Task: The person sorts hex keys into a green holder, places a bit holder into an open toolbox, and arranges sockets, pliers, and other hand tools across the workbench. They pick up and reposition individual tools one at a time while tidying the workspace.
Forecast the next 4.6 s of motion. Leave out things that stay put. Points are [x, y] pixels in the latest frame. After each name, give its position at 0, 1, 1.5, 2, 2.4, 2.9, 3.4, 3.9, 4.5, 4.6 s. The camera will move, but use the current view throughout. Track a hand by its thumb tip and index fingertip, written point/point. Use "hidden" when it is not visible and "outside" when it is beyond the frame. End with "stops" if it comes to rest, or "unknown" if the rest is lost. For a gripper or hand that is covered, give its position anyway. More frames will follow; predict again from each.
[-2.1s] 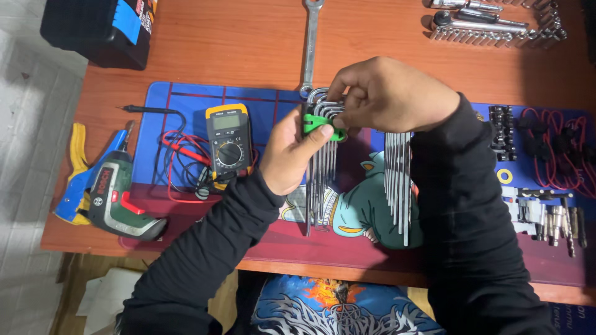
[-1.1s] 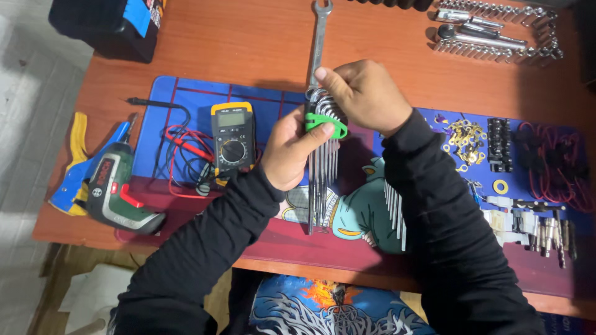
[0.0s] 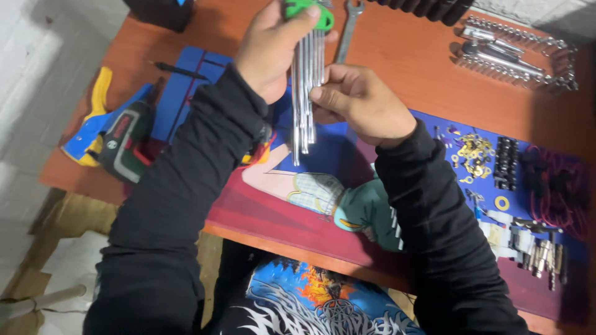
hex key set in green holder: [307, 65] outside outside stops
black and green hex key holder: hidden [442, 172] [442, 172] [442, 172] [442, 172] [442, 172] [444, 183] [438, 166] [386, 151] [384, 152]
left hand: [313, 10]/[317, 5] [267, 91]/[235, 50] [269, 100]/[237, 59] [292, 117]/[270, 66] [341, 165]/[342, 119] [380, 172]/[385, 133] [382, 162]/[389, 127] [405, 181]/[421, 134] [377, 167]/[375, 152] [377, 167]/[374, 152]
right hand: [312, 91]/[305, 89] outside/[228, 2] [236, 16]/outside [330, 121]/[322, 85] [412, 157]/[416, 123] [447, 156]/[447, 133] [436, 193]/[448, 156] [448, 179]/[435, 165] [415, 161]/[434, 132] [416, 162]/[435, 133]

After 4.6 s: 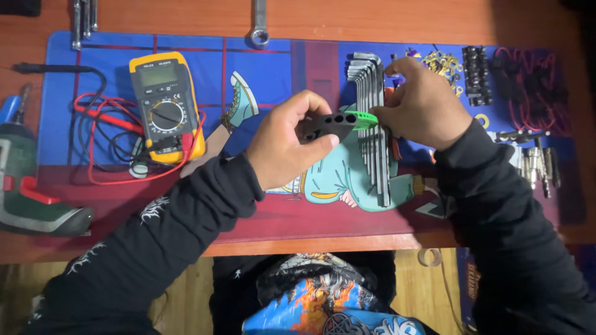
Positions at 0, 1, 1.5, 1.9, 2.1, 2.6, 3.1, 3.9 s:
black and green hex key holder: [335, 125] [337, 119] [340, 120] [328, 123] [324, 126] [310, 121] [277, 100] [254, 77]
largest silver hex key: [383, 130] [387, 126] [437, 90] outside hidden outside outside [382, 62]
left hand: [333, 141]/[325, 124] [332, 138]/[323, 121] [336, 139]/[328, 122] [324, 140]/[324, 111] [328, 142]/[332, 118] [308, 134]/[309, 117] [269, 90]/[276, 77] [253, 81]/[255, 59]
right hand: [376, 116]/[391, 74] [379, 110]/[390, 100] [421, 83]/[427, 70] outside outside outside outside [456, 48]/[453, 68]

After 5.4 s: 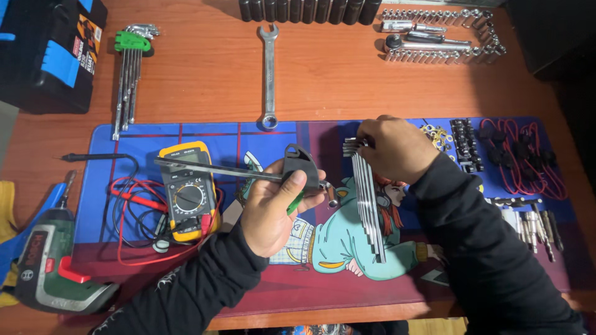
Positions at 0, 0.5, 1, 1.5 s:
long silver hex key: [374, 200] [377, 211] [391, 157] [406, 110]
right hand: [360, 152]/[363, 143] [358, 159]/[359, 149] [422, 97]/[413, 88] [474, 48]/[465, 43]

